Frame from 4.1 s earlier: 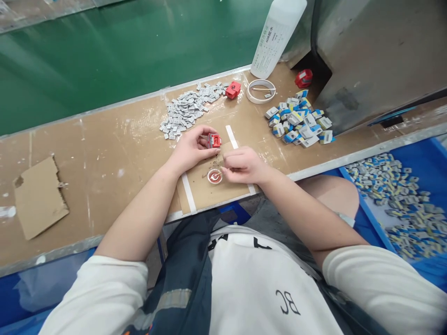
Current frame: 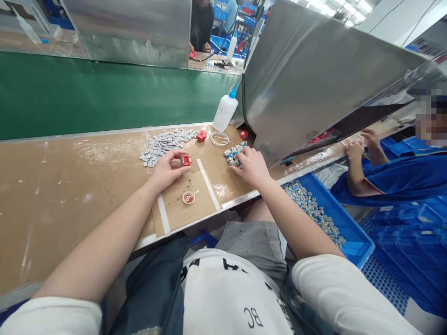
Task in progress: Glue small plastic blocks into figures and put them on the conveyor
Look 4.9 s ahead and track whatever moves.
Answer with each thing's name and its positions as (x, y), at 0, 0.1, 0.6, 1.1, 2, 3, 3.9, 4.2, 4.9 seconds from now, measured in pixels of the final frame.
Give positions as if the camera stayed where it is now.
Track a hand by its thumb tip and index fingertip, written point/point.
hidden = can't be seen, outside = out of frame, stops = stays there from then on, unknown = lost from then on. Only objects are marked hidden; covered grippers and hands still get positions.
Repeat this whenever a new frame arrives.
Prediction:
red toy figure body: (185, 160) (184, 160) (177, 154) (172, 152) (174, 158) (175, 160) (184, 168) stops
blue, yellow and white block: hidden hidden (203, 146) (195, 149) (180, 153) (181, 162) (182, 176) stops
left hand: (191, 170)/(186, 156) (191, 169)/(186, 155) (186, 161)/(176, 150) (181, 156)/(170, 149) (177, 164)/(172, 156) (181, 167)/(175, 151) (189, 178)/(179, 167) (190, 179)/(180, 168) (191, 177)/(176, 165)
right hand: (231, 167)/(237, 159) (230, 168)/(237, 162) (202, 145)/(201, 138) unknown

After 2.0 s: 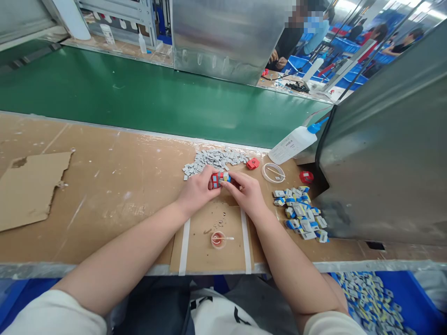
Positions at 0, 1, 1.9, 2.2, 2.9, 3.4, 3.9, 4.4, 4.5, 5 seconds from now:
red toy figure body: (217, 181) (219, 187) (226, 201) (226, 202) (226, 205) (224, 198) (223, 199) (225, 187) stops
blue, yellow and white block: (226, 178) (225, 191) (222, 210) (221, 211) (222, 212) (222, 208) (223, 194) (225, 179) stops
left hand: (218, 188)/(215, 177) (222, 195)/(223, 178) (228, 214)/(219, 194) (230, 217)/(220, 195) (233, 220)/(219, 194) (230, 211)/(215, 197) (225, 201)/(211, 208) (231, 178)/(207, 193) (229, 175)/(207, 192) (227, 174)/(210, 192)
right hand: (221, 183)/(223, 178) (227, 188)/(214, 176) (226, 218)/(217, 196) (227, 220)/(217, 197) (227, 225)/(218, 198) (225, 213)/(218, 193) (225, 183)/(221, 199) (228, 167)/(228, 188) stops

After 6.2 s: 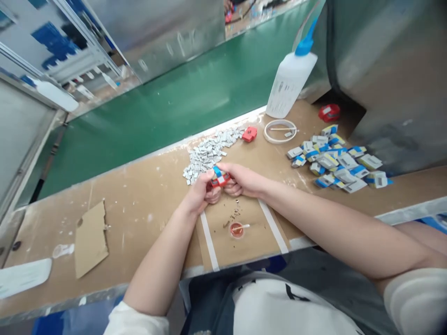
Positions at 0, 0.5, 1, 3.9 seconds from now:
left hand: (216, 169)/(206, 195) (213, 177)/(207, 200) (211, 177)/(205, 199) (219, 174)/(205, 195)
right hand: (213, 163)/(230, 177) (212, 174)/(229, 182) (212, 171)/(225, 181) (207, 168)/(224, 179)

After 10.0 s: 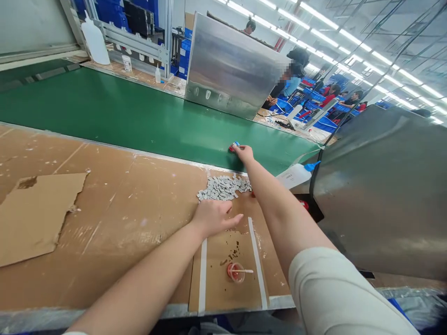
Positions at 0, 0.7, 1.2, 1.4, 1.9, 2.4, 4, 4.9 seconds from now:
red toy figure body: (233, 149) (261, 166) stops
red toy figure body: hidden (260, 192) (248, 222) (248, 229) (239, 218) (250, 236) (239, 221) (244, 220)
blue, yellow and white block: (236, 145) (267, 164) stops
thin glue swab: (242, 271) (242, 271) (246, 271) (244, 270) (249, 277) (264, 262) (249, 274) (249, 274)
small gray plastic piece: hidden hidden hidden hidden hidden hidden (240, 197) (242, 210)
left hand: (241, 217)/(224, 215) (244, 218)/(235, 211) (251, 213)/(248, 208) (254, 215)/(244, 218) (236, 199)/(237, 208) (255, 214)/(242, 225) (235, 201)/(235, 212) (238, 204)/(235, 206)
right hand: (234, 148)/(239, 149) (251, 198)/(253, 188) (254, 269)/(260, 273) (246, 275)/(258, 282) (256, 278)/(270, 289) (282, 263)/(281, 278) (240, 196)/(240, 197) (246, 216)/(242, 215)

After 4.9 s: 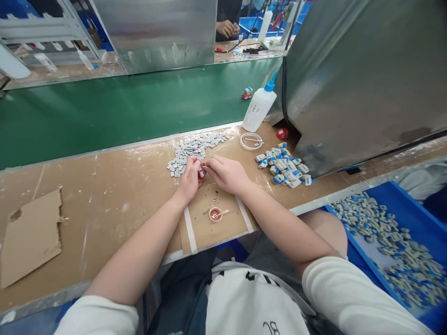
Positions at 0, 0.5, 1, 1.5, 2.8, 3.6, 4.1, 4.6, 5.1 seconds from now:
small gray plastic piece: (204, 165) (205, 166) (205, 167) (204, 168) (200, 163) (203, 168) (199, 171) (202, 173) hidden
right hand: (206, 169)/(208, 169) (207, 169)/(209, 172) (206, 169)/(208, 172) (205, 171)/(208, 175) (202, 167)/(205, 172) (204, 168)/(207, 174) (203, 171)/(209, 176) (202, 175)/(210, 183) (204, 173)/(208, 176)

